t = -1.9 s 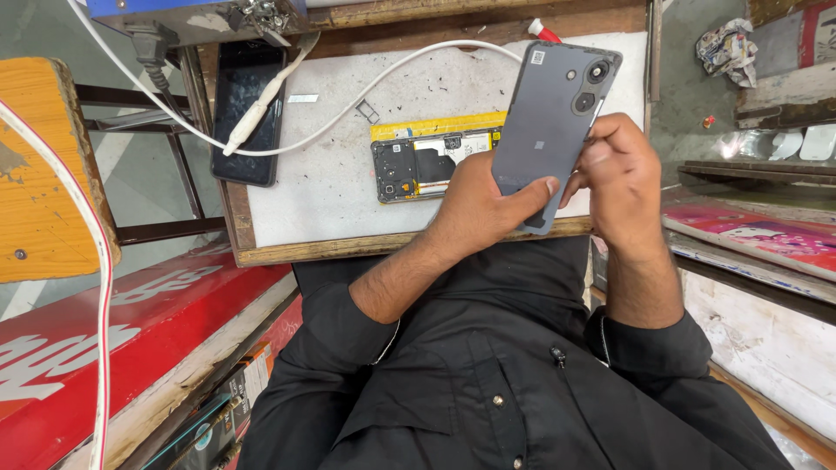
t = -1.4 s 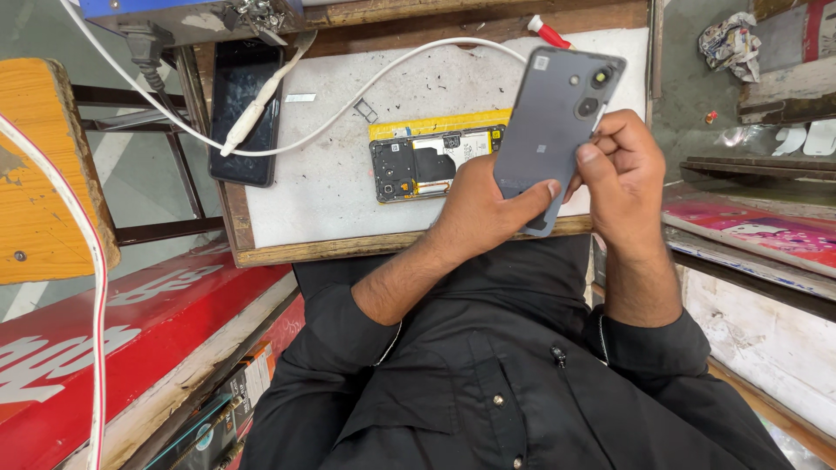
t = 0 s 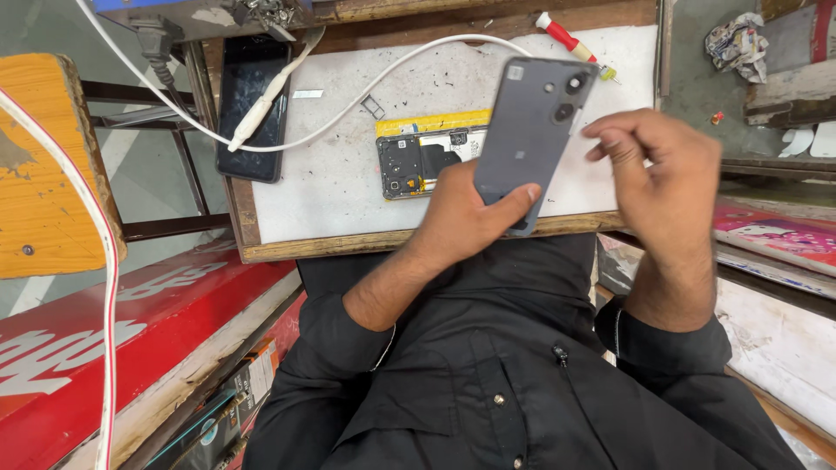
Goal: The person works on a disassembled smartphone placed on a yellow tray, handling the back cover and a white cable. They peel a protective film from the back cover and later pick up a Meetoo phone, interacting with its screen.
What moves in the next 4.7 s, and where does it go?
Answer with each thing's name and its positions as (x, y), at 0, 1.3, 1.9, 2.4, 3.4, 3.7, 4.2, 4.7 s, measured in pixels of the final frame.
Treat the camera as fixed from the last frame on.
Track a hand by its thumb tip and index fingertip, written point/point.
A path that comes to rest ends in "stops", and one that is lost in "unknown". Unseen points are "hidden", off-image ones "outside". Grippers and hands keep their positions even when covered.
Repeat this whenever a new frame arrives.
grey phone back cover: (532, 144) (549, 169) (546, 173) (540, 176) (531, 172) (529, 180) (515, 155) (425, 144)
left hand: (533, 192)/(530, 180) (536, 220)/(533, 205) (533, 224)/(530, 214) (527, 226)/(525, 218) (514, 220)/(510, 214) (508, 227)/(501, 217) (471, 184)/(471, 155) (457, 155)/(481, 153)
right hand: (600, 129)/(597, 137) (627, 115)/(615, 134) (633, 110)/(613, 138) (624, 114)/(610, 140) (607, 125)/(602, 135) (609, 115)/(596, 152) (604, 123)/(597, 123) (538, 153)/(539, 160)

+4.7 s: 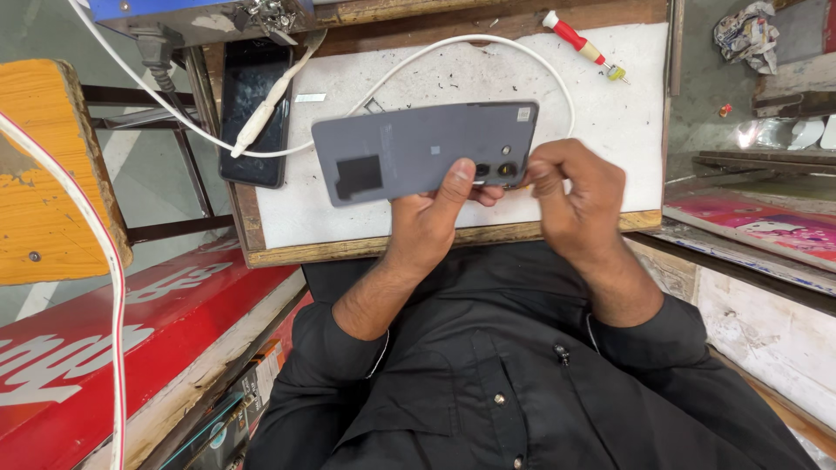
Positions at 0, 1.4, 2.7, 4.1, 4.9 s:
grey phone back cover: (426, 151) (445, 153) (471, 153) (504, 145) (538, 151)
left hand: (457, 164)/(482, 160) (482, 166)/(510, 167) (512, 165)/(537, 169) (546, 161)/(566, 169) (570, 167)/(582, 177)
right hand: (540, 159)/(541, 166) (537, 176)/(535, 168) (572, 170)/(563, 173) (603, 158)/(593, 158) (648, 126)/(618, 169)

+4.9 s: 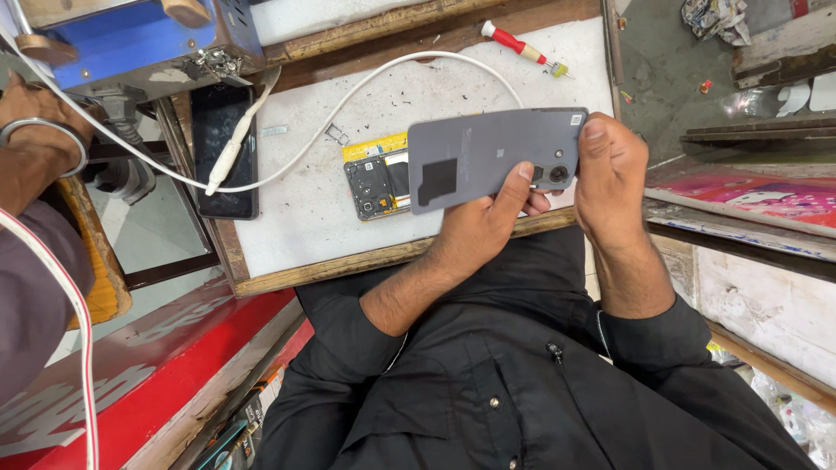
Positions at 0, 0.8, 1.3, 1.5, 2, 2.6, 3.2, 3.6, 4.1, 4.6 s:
grey phone back cover: (494, 155) (485, 161) (489, 164) (481, 158) (474, 159) (458, 154) (441, 181) (435, 179) (440, 174) (436, 169)
left hand: (524, 168)/(541, 176) (519, 172)/(533, 180) (521, 177)/(534, 184) (511, 172)/(526, 179) (508, 173)/(523, 180) (491, 170)/(508, 175) (469, 190)/(487, 196) (468, 189)/(485, 193) (471, 187)/(487, 190) (466, 180)/(482, 180)
right hand: (593, 119)/(574, 163) (577, 125)/(569, 162) (586, 120)/(576, 159) (574, 150)/(568, 154) (590, 133)/(571, 135) (558, 138)/(548, 142) (524, 154)/(521, 154) (529, 152)/(515, 156) (538, 142)/(522, 149) (550, 123)/(518, 141)

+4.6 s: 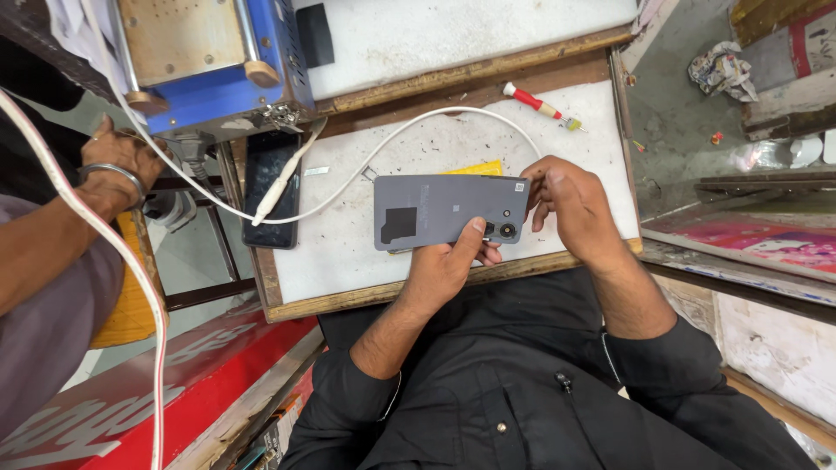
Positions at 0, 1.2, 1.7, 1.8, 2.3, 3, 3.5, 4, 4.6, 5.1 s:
grey phone back cover: (451, 210) (448, 179) (446, 184) (449, 186) (444, 183) (449, 184) (483, 170) (469, 172) stops
left hand: (478, 221)/(493, 221) (490, 198)/(494, 195) (487, 196)/(494, 195) (492, 199)/(497, 196) (485, 199)/(489, 196) (482, 205)/(485, 200) (515, 197)/(515, 196) (505, 201)/(506, 198) (497, 203)/(500, 201) (498, 202)/(501, 202)
right hand: (554, 173)/(526, 188) (532, 197)/(528, 202) (528, 191)/(521, 201) (530, 183)/(523, 203) (525, 198)/(521, 202) (512, 183)/(508, 209) (544, 175)/(533, 202) (534, 201)/(529, 208) (533, 199)/(526, 205) (534, 206)/(529, 209)

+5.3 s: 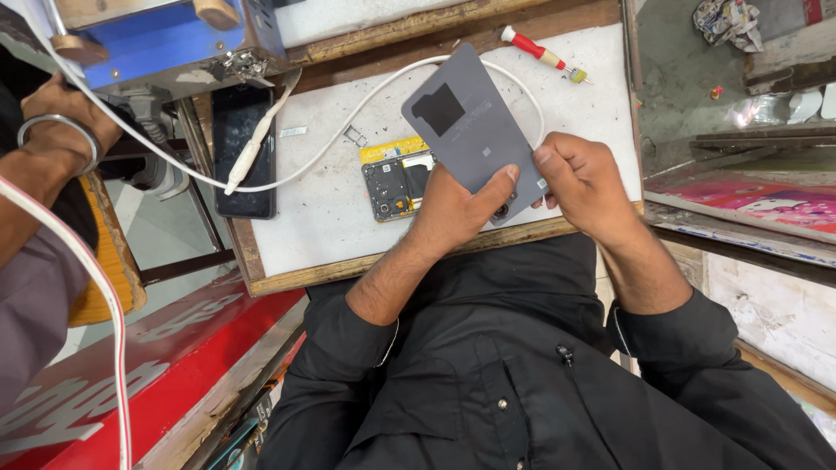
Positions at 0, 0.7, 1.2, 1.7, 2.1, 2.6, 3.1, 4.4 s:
grey phone back cover: (477, 136) (494, 138) (510, 140) (510, 139) (509, 136) (505, 129) (515, 130) (518, 126)
left hand: (513, 171)/(514, 167) (525, 175)/(527, 175) (540, 177)/(539, 177) (542, 178)/(541, 178) (536, 177)/(534, 177) (532, 174)/(530, 174) (541, 175)/(537, 171) (537, 171)/(535, 167)
right hand: (539, 152)/(533, 176) (553, 155)/(554, 182) (561, 150)/(566, 182) (563, 155)/(562, 175) (566, 169)/(565, 180) (561, 171)/(556, 175) (568, 154)/(565, 175) (563, 153)/(559, 158)

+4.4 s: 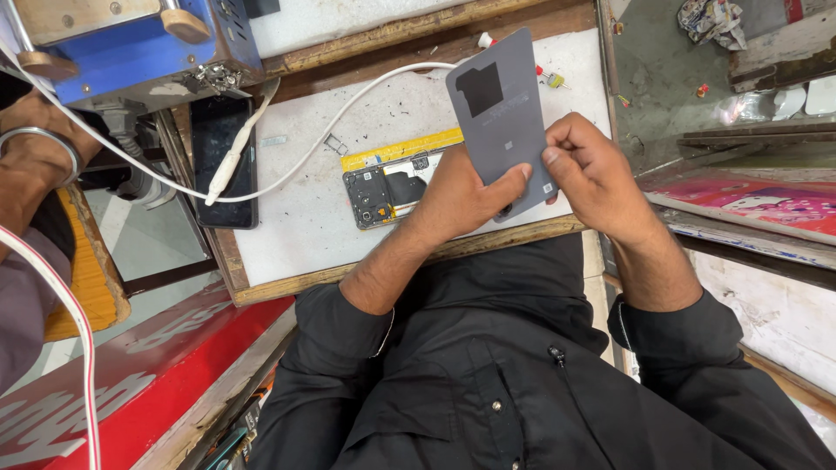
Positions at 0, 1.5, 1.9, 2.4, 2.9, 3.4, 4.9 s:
grey phone back cover: (503, 127) (431, 109) (445, 126) (438, 169) (243, 222) (244, 209) (244, 209)
left hand: (522, 171)/(522, 167) (452, 128)/(475, 127) (470, 141)/(485, 154) (384, 191)/(386, 176) (236, 264)/(213, 253) (277, 249)/(254, 232) (309, 230)/(304, 214)
right hand: (548, 153)/(545, 157) (598, 110)/(595, 127) (519, 171)/(515, 175) (533, 155)/(525, 168) (537, 143)/(540, 140) (597, 137)/(592, 130) (562, 1)/outside

